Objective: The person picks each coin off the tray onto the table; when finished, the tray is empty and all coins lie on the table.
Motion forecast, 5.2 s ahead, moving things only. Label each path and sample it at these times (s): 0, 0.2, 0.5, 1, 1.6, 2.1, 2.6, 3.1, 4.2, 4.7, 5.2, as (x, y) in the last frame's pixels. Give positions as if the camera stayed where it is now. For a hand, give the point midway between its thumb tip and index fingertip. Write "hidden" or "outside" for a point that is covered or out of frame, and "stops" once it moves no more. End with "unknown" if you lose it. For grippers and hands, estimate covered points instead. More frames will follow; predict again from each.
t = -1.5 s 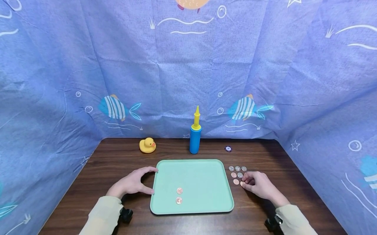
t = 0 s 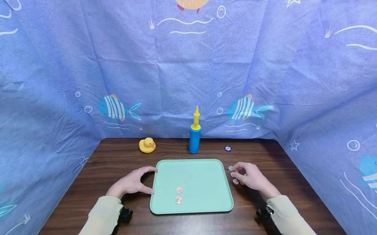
copper coin: (180, 190) (180, 190) (180, 190) (180, 190) (180, 190) (178, 190) (178, 190) (179, 191) (191, 184) (199, 181) (213, 178)
right hand: (233, 174) (225, 175) (213, 178) (195, 184) (176, 192) (176, 193) (176, 193) (177, 193) (189, 186) (198, 183) (212, 181)

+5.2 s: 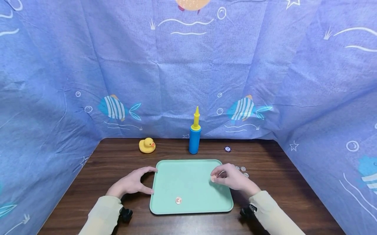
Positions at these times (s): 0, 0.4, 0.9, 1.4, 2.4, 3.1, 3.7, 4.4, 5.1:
copper coin: (213, 178) (227, 177) (239, 179) (248, 181) stops
right hand: (212, 181) (225, 180) (238, 180) (247, 182) (249, 184) (250, 182) (236, 176) (210, 180) (179, 198)

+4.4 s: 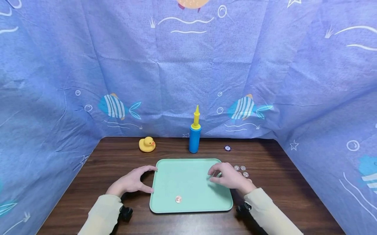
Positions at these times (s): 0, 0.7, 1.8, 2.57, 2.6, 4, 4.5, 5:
copper coin: (178, 199) (178, 199) (177, 199) (177, 199) (177, 199) (219, 181) (234, 181) (237, 188)
right hand: (210, 179) (179, 197) (175, 202) (176, 201) (176, 201) (219, 183) (234, 183) (238, 189)

